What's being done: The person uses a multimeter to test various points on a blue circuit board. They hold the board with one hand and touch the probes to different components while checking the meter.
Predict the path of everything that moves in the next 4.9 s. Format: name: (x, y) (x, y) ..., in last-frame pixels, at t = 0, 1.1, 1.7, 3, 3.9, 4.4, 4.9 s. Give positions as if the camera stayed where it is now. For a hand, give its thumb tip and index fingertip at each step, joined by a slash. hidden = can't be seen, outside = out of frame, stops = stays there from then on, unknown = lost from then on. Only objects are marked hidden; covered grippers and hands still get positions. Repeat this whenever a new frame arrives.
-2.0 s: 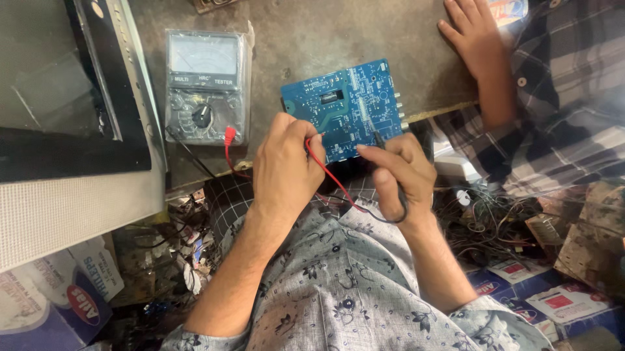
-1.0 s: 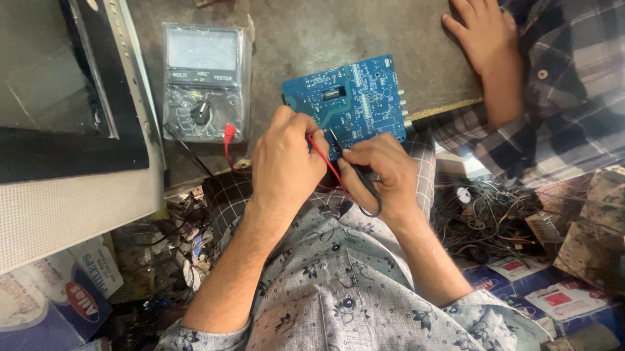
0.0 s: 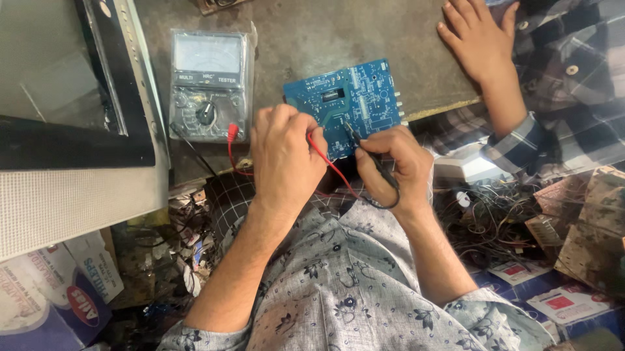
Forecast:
blue circuit board: (343, 108) (343, 108) (343, 108) (371, 105) (335, 123) (335, 107) (353, 100)
red multimeter lead: (323, 156) (333, 156) (337, 158) (298, 202) (295, 223) (296, 188) (302, 188)
black multimeter probe: (367, 152) (358, 156) (360, 160) (467, 118) (417, 183) (396, 156) (416, 135)
left hand: (319, 130)/(313, 130) (326, 131)/(319, 133) (330, 132)/(322, 136) (320, 172)/(313, 166) (311, 205)/(303, 200) (302, 161)/(297, 157) (313, 163)/(305, 156)
right hand: (360, 148)/(369, 145) (354, 156)/(357, 152) (355, 163)/(359, 157) (425, 119)/(456, 85) (405, 173)/(405, 159) (378, 162)/(378, 146) (391, 141)/(399, 122)

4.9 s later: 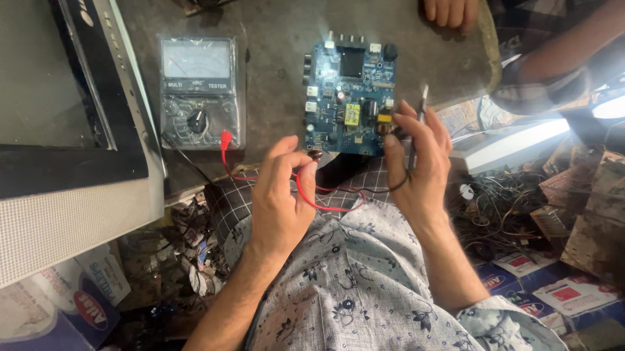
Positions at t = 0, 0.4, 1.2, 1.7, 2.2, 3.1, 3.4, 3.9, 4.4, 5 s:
blue circuit board: (350, 98) (347, 97) (340, 88) (335, 85) stops
red multimeter lead: (301, 190) (328, 216) (321, 184) (331, 191) (320, 195) (332, 210) (330, 207) (327, 194) (302, 134) (302, 141)
black multimeter probe: (416, 132) (438, 114) (435, 115) (411, 109) (409, 174) (404, 166) (401, 165) (400, 168) (426, 166) (392, 165)
left hand: (311, 164)/(303, 157) (347, 198)/(339, 188) (338, 162)/(328, 151) (345, 169)/(338, 161) (343, 174)/(336, 165) (347, 189)/(349, 178) (351, 184)/(345, 172) (351, 173)/(346, 165) (301, 102)/(302, 96) (299, 108)/(307, 93)
right hand: (391, 138)/(399, 119) (415, 112)/(423, 98) (396, 130)/(407, 119) (389, 120)/(395, 108) (363, 182)/(378, 167) (365, 184)/(372, 189) (369, 179)/(379, 189) (367, 174)/(381, 169) (463, 208)/(431, 149) (402, 179)/(395, 166)

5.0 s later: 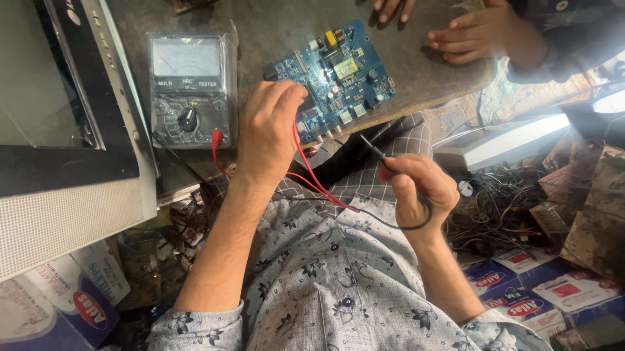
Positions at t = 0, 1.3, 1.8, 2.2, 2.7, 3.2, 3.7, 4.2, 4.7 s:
red multimeter lead: (297, 139) (303, 154) (304, 153) (304, 153) (306, 152) (285, 145) (271, 146) (273, 143) (281, 152)
black multimeter probe: (388, 162) (386, 144) (377, 149) (369, 141) (366, 132) (418, 103) (408, 108) stops
left hand: (294, 105)/(301, 91) (301, 116)/(311, 100) (302, 119)/(312, 101) (305, 114)/(312, 98) (310, 116)/(313, 100) (292, 114)/(290, 108) (278, 118)/(275, 110) (278, 116)/(274, 108) (281, 124)/(282, 112)
right hand: (397, 176)/(391, 163) (379, 137)/(381, 131) (369, 142)/(369, 136) (358, 133)/(361, 124) (354, 130)/(356, 121) (398, 107)/(401, 91) (379, 122)/(391, 105) stops

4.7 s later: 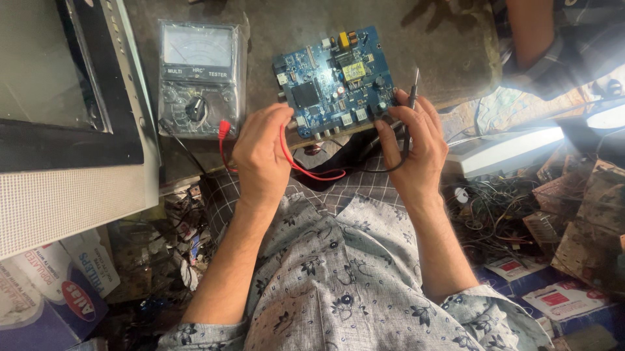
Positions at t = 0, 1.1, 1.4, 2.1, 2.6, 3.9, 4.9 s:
blue circuit board: (336, 83) (337, 85) (338, 83) (339, 85) (339, 83) (343, 95) (343, 93)
red multimeter lead: (284, 148) (299, 182) (311, 181) (312, 181) (308, 181) (301, 178) (300, 178)
black multimeter probe: (410, 109) (418, 115) (415, 121) (396, 127) (400, 116) (401, 113) (392, 121)
left hand: (285, 121)/(287, 108) (298, 148)/(300, 137) (312, 148)/(313, 142) (311, 153)/(310, 144) (306, 149)/(306, 143) (297, 146)/(298, 136) (295, 146)/(298, 137)
right hand: (380, 124)/(393, 112) (391, 125)/(402, 107) (402, 127)/(418, 108) (378, 121)/(383, 114) (383, 111)/(392, 102) (382, 112)/(392, 105) (371, 123)/(382, 115)

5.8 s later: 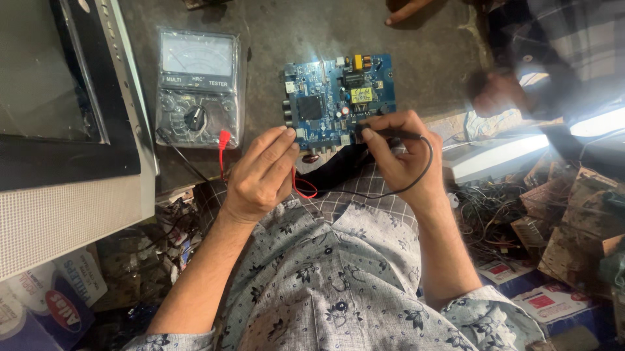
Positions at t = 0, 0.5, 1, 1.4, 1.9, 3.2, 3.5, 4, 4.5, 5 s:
blue circuit board: (340, 101) (340, 102) (340, 101) (341, 101) (342, 103) (342, 101) (343, 100) (336, 95) (327, 96) (312, 107)
red multimeter lead: (295, 184) (295, 184) (295, 183) (297, 184) (297, 185) (299, 185) (299, 185) (294, 181) (276, 175) (270, 181)
black multimeter probe: (388, 131) (385, 132) (385, 134) (364, 144) (342, 137) (341, 155) (342, 154) (429, 137) (398, 136) (382, 180)
left hand: (292, 154)/(293, 144) (292, 153)/(293, 145) (294, 150)/(294, 143) (290, 152)/(293, 143) (294, 157)/(295, 145) (292, 155)/(296, 144) (292, 155)/(294, 144) (292, 150)/(293, 139) (283, 159)/(278, 149) (278, 166)/(274, 156)
right hand: (368, 130)/(378, 124) (366, 132)/(376, 125) (366, 135)/(376, 127) (345, 136)/(354, 133) (333, 137)/(336, 129) (326, 151)/(331, 149) (327, 152)/(334, 150) (414, 128)/(416, 120) (384, 142)/(387, 127) (364, 174)/(364, 167)

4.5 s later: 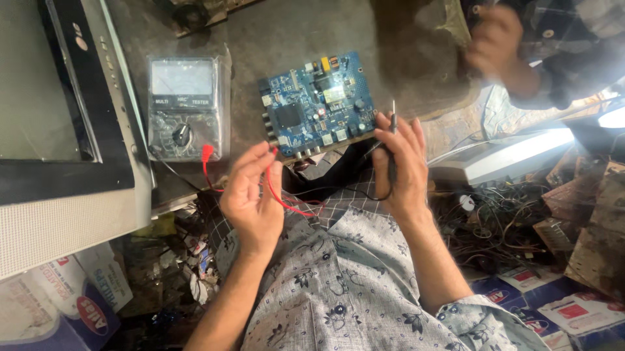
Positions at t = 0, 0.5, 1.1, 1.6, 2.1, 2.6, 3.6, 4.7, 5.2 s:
blue circuit board: (317, 105) (302, 117) (304, 118) (314, 109) (307, 105) (305, 103) (307, 99) (335, 126) (336, 114)
red multimeter lead: (271, 183) (266, 190) (292, 211) (270, 172) (310, 204) (317, 207) (320, 208) (250, 206) (279, 201)
black multimeter probe: (393, 139) (377, 184) (383, 134) (362, 186) (362, 178) (353, 178) (366, 178) (415, 97) (421, 112)
left hand: (279, 168)/(273, 159) (273, 175)/(269, 165) (303, 193)/(302, 186) (277, 146)/(274, 136) (314, 184)/(314, 176) (312, 189)/(316, 182) (329, 190)/(326, 183) (272, 187)/(267, 174) (298, 182)/(293, 170)
right hand: (378, 147)/(380, 132) (359, 179)/(357, 173) (361, 146)/(364, 135) (329, 205)/(337, 191) (360, 185)/(353, 164) (341, 173)/(347, 161) (354, 176)/(356, 169) (381, 107)/(395, 85) (386, 119)/(402, 104)

